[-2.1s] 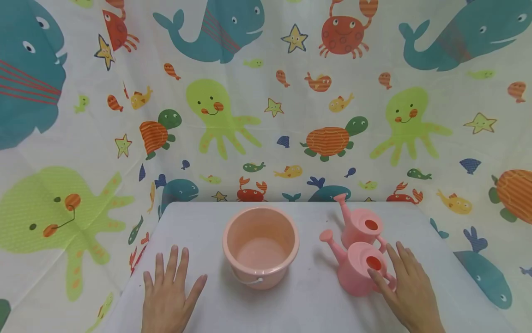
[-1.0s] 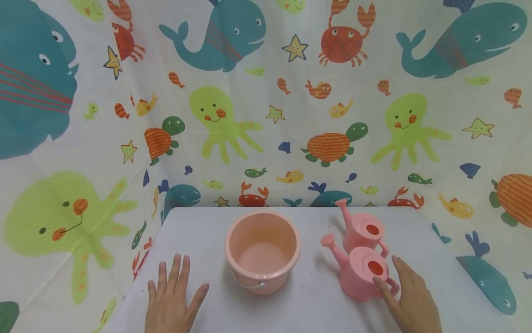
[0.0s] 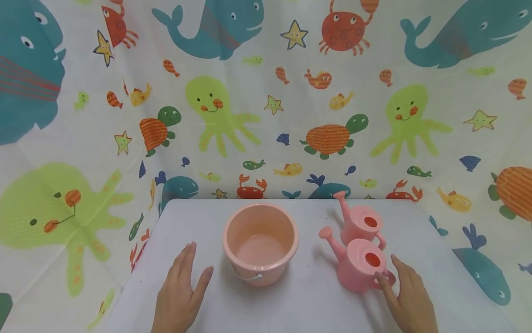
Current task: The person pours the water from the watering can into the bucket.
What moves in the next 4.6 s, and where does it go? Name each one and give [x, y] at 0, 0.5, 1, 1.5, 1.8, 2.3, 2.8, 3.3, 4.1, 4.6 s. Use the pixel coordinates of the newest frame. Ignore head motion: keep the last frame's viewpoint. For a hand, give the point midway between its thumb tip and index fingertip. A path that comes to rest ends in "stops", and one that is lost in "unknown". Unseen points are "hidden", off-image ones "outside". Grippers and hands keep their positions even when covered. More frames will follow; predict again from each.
left hand: [198, 256] [203, 245] [209, 237] [220, 238] stops

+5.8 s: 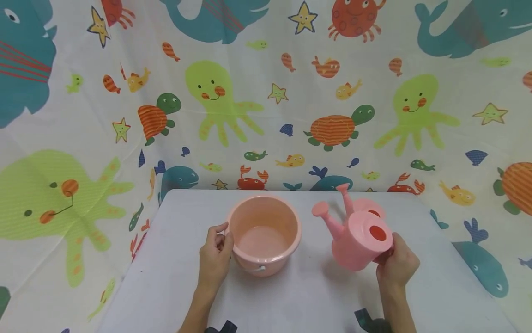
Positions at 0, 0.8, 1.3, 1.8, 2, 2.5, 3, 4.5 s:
pink watering can: [362, 240] [349, 231] [345, 231] [346, 234] [344, 234] [341, 236] [339, 236] [339, 232]
right hand: [385, 232] [374, 214] [367, 217] [368, 218] [367, 220] [362, 223] [360, 223] [357, 216]

